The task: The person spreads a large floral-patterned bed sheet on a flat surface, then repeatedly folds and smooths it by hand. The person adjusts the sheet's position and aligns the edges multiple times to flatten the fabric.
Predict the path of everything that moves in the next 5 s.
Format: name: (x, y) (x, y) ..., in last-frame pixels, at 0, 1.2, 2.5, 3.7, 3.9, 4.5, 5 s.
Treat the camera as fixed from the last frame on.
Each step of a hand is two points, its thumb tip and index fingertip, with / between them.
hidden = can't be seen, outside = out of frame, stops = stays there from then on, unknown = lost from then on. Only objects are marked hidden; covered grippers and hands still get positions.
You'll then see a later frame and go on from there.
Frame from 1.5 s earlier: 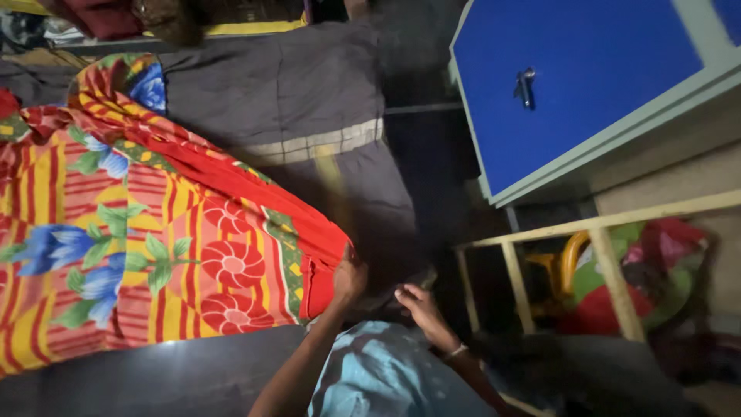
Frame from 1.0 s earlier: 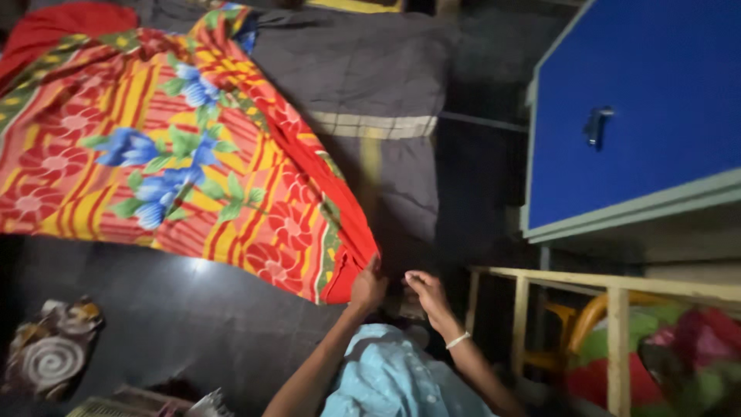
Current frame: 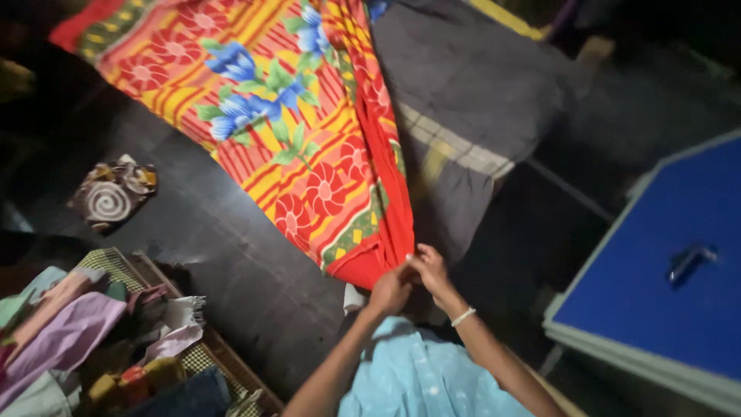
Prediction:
red and yellow floral bed sheet: (278, 93) (266, 115) (327, 80) (324, 61) (329, 56) (346, 56) (346, 62)
left hand: (409, 285)/(418, 261) (407, 307)/(408, 285) (477, 255)/(465, 242) (458, 225)/(450, 221) (448, 226)/(439, 218) (464, 217)/(455, 214) (444, 260)/(428, 261)
right hand: (409, 257)/(416, 246) (438, 237)/(435, 232) (478, 146)/(463, 148) (456, 102)/(441, 111) (455, 95)/(441, 103) (499, 49)/(479, 57) (519, 73)/(497, 83)

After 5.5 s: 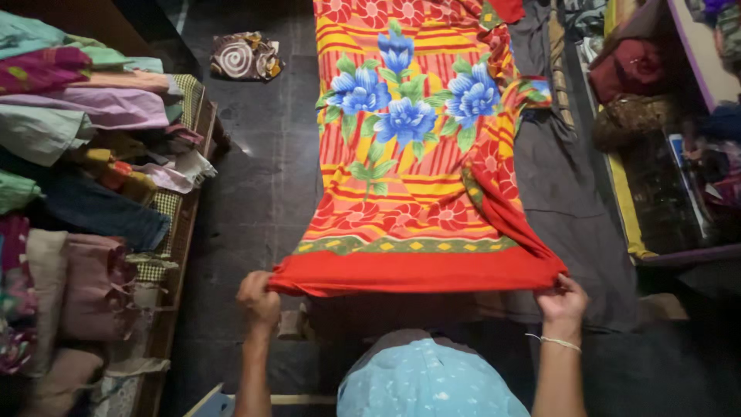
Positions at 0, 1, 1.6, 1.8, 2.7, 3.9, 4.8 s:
red and yellow floral bed sheet: (423, 118) (468, 117) (473, 127) (467, 125) (471, 127) (495, 118) (527, 120)
left hand: (266, 289)/(272, 275) (226, 364)/(221, 354) (299, 329)/(297, 311) (300, 315)/(299, 301) (525, 316)/(523, 314) (557, 332)/(552, 333) (616, 303)/(611, 276)
right hand: (566, 272)/(557, 255) (598, 271)/(585, 253) (716, 318)/(705, 301) (681, 325)/(672, 312) (560, 279)/(544, 269) (685, 312)/(683, 299) (643, 302)/(623, 280)

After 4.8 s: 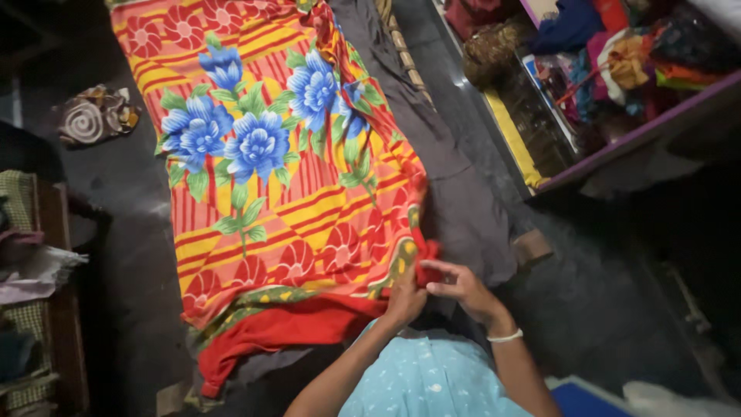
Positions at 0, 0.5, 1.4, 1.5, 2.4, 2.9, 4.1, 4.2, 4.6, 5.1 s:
red and yellow floral bed sheet: (278, 133) (315, 123) (324, 121) (321, 122) (312, 122) (301, 129) (296, 122) (298, 123) (299, 122) (297, 115)
left hand: (428, 285)/(422, 258) (497, 300)/(508, 273) (507, 303)/(513, 286) (502, 303)/(509, 289) (501, 280)/(496, 272) (449, 291)/(439, 277) (369, 278)/(367, 283) (369, 280)/(368, 284) (375, 306)/(374, 308) (389, 301)/(383, 301)
right hand: (430, 287)/(422, 264) (465, 231)/(460, 237) (555, 203)/(552, 201) (560, 218)/(555, 214) (488, 249)/(489, 237) (529, 269)/(532, 268) (487, 239)/(476, 232) (487, 242)/(474, 234) (492, 244)/(496, 247) (492, 250)/(491, 243)

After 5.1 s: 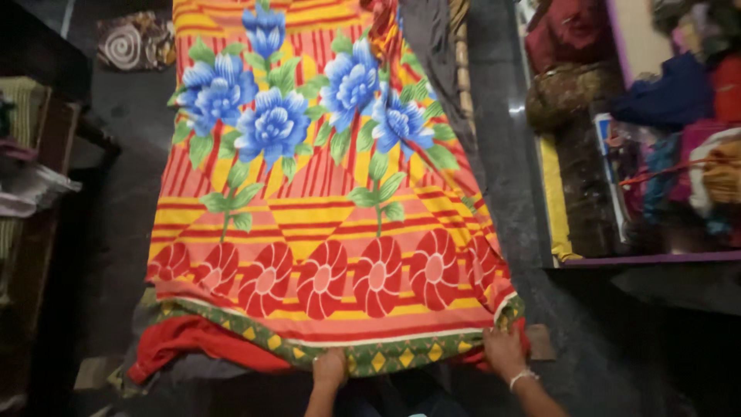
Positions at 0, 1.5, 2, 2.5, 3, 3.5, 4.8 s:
left hand: (348, 356)/(343, 352) (433, 368)/(432, 370) (489, 365)/(490, 368) (569, 365)/(572, 372) (570, 352)/(573, 356) (585, 332)/(587, 337) (627, 269)/(626, 269)
right hand: (484, 341)/(487, 331) (460, 376)/(468, 364) (507, 395)/(507, 383) (587, 367)/(572, 363) (580, 363)/(564, 357) (607, 357)/(591, 349) (628, 233)/(617, 233)

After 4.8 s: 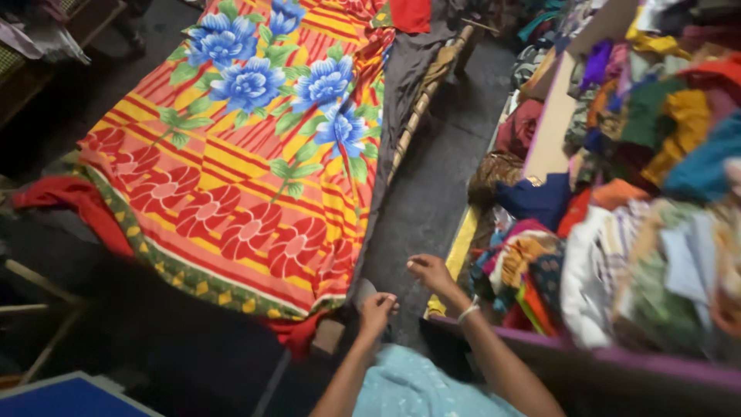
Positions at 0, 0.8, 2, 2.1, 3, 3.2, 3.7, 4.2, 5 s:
red and yellow floral bed sheet: (284, 98) (284, 98) (284, 98) (284, 98) (284, 98) (284, 98) (284, 98) (304, 98) (310, 90)
dark gray bed cover: (405, 75) (405, 75) (405, 75) (405, 75) (409, 98) (422, 104) outside stops
left hand: (395, 291)/(398, 293) (354, 218)/(358, 220) (417, 117)/(415, 119) (416, 114)/(414, 117) (414, 119)/(413, 121) (436, 127)/(435, 128) (372, 101)/(361, 101) (389, 89)/(384, 93) (451, 103)/(446, 103)
right hand: (410, 264)/(408, 263) (398, 189)/(397, 195) (443, 79)/(449, 85) (441, 81)/(445, 88) (425, 51)/(421, 50) (452, 54)/(449, 55) (447, 80)/(447, 80) (405, 73)/(407, 80) (434, 52)/(431, 52)

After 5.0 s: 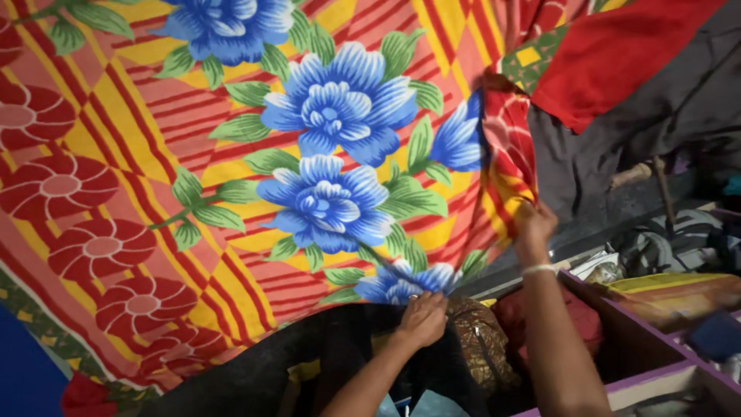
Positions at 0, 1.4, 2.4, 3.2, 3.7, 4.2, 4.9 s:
red and yellow floral bed sheet: (278, 122) (361, 90) (368, 89) (609, 24) (528, 25) (523, 23) (538, 11)
dark gray bed cover: (579, 156) (579, 156) (579, 156) (579, 156) (579, 156) (651, 155) (673, 168)
left hand: (445, 318)/(445, 303) (458, 321)/(447, 314) (570, 257)/(576, 228) (638, 236)/(624, 236) (560, 188)/(546, 200) (576, 196)/(568, 211) (598, 201)/(579, 207)
right hand: (525, 201)/(522, 194) (678, 227)/(670, 208) (603, 223)/(586, 219) outside outside (695, 118)/(692, 121) outside

